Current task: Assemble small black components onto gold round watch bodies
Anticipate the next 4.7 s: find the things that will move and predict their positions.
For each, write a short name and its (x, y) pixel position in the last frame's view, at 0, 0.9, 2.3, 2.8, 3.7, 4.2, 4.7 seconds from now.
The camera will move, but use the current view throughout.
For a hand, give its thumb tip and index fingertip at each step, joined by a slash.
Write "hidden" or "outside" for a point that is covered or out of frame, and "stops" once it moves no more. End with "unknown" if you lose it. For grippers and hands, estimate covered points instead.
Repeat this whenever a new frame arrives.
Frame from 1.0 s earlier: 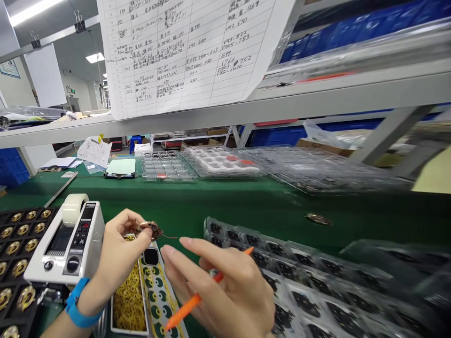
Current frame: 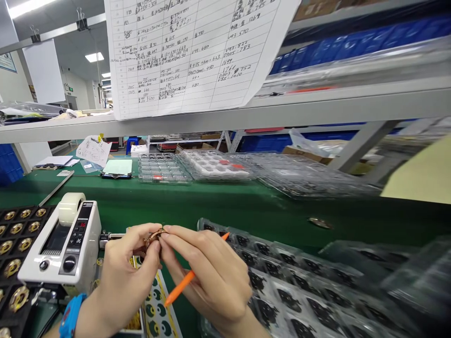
orange plastic stick: (197, 269) (219, 252) (189, 245) (190, 243) (192, 239) (188, 237) (186, 239)
gold round watch body: (154, 236) (144, 234) (155, 233) (156, 234) (157, 235) (157, 241) (157, 241)
left hand: (156, 242)/(165, 231) (151, 226)/(142, 227) (147, 234)/(163, 222) (27, 309)/(61, 313) (140, 240)/(130, 262) (153, 242)/(142, 259) (150, 237)/(137, 255)
right hand: (167, 238)/(159, 238) (185, 222)/(180, 227) (156, 228)/(156, 247) unknown

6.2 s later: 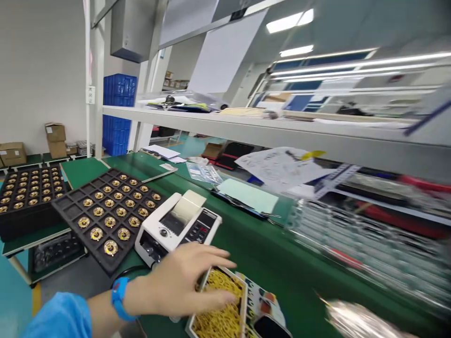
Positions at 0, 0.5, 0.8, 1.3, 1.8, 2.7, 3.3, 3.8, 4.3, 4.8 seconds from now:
gold round watch body: (87, 202) (87, 201) (89, 199) (289, 253) outside outside outside (441, 324) outside outside
left hand: (232, 298)/(238, 266) (92, 199)/(91, 195) (96, 196)/(95, 192) (275, 236)/(264, 219) outside (446, 309)/outside outside outside outside outside

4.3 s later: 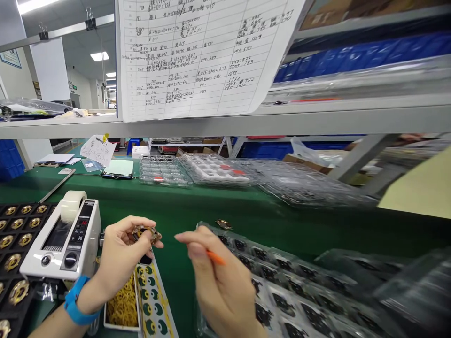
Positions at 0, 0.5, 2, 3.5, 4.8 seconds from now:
orange plastic stick: (215, 257) (183, 247) (251, 282) (197, 236) (195, 285)
gold round watch body: (146, 236) (155, 239) (148, 224) (155, 230) (144, 228)
left hand: (156, 232)/(156, 228) (155, 246)/(165, 222) (155, 228)/(155, 211) (155, 240)/(165, 216) (148, 229)/(138, 230)
right hand: (188, 241)/(172, 242) (168, 235)/(159, 234) (246, 279)/(255, 283) (163, 226)/(162, 240) (164, 239)/(158, 238)

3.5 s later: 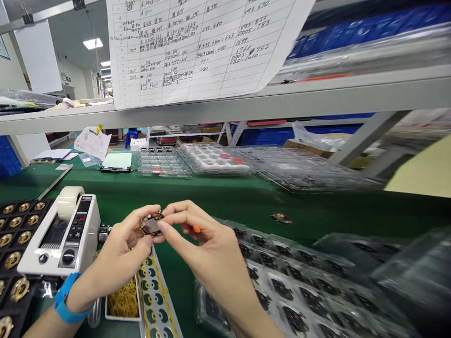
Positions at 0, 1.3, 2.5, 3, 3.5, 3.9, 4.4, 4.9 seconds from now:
orange plastic stick: (197, 229) (194, 282) (188, 266) (202, 262) (209, 235) (183, 253) (203, 252) (220, 250)
gold round watch body: (152, 224) (141, 223) (149, 232) (140, 238) (143, 226) (148, 232) (162, 225) (177, 218)
left hand: (153, 235)/(163, 209) (145, 224)/(134, 225) (151, 236)/(160, 221) (155, 235)/(146, 232) (149, 225)/(153, 230) (141, 241)/(157, 227) (34, 296)/(52, 305) (66, 292)/(68, 306)
right hand: (161, 220)/(160, 235) (161, 234)/(155, 234) (161, 228)/(154, 230) (162, 228)/(157, 237) (167, 213)/(182, 246) (144, 237)/(147, 260) unknown

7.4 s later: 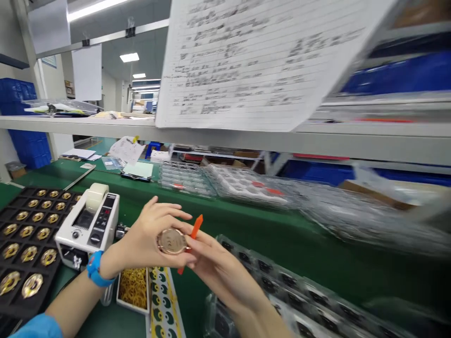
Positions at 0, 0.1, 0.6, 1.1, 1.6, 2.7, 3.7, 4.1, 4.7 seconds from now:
orange plastic stick: (190, 242) (189, 245) (188, 220) (187, 204) (240, 234) (233, 242) (185, 252) (271, 250) (212, 244)
gold round watch body: (172, 241) (174, 243) (183, 234) (190, 227) stops
gold round watch body: (10, 230) (10, 230) (10, 230) (9, 228) (137, 204) (168, 206) (166, 210) (165, 217) (178, 223)
left hand: (197, 261)/(198, 239) (193, 265)/(195, 237) (26, 267)/(35, 266) (24, 216)/(20, 213) (129, 202)/(133, 196) (164, 203)/(170, 195) (175, 217)/(170, 201) (178, 219)/(172, 213) (179, 231)/(190, 213)

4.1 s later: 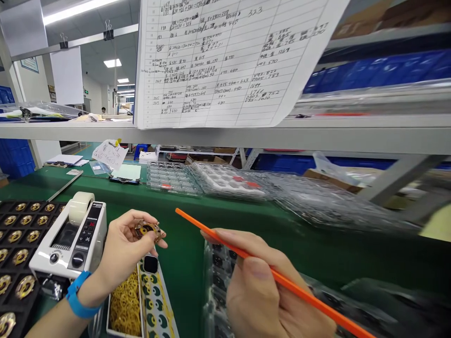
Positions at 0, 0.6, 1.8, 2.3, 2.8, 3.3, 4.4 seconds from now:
orange plastic stick: (264, 269) (200, 260) (293, 248) (237, 268) (232, 240) (217, 236) (190, 244)
gold round watch body: (148, 231) (166, 237) (133, 209) (144, 216) (158, 224) (175, 227) (170, 225)
left hand: (162, 232)/(156, 225) (164, 245)/(175, 223) (139, 212)/(133, 193) (151, 221)/(146, 200) (161, 232)/(164, 208) (166, 237)/(175, 213) (170, 229)/(168, 217)
right hand: (244, 257)/(213, 240) (174, 236)/(169, 238) (240, 234)/(230, 235) (228, 261)/(228, 255) (186, 224)/(185, 236) (177, 228)/(178, 240) (174, 228)/(172, 239)

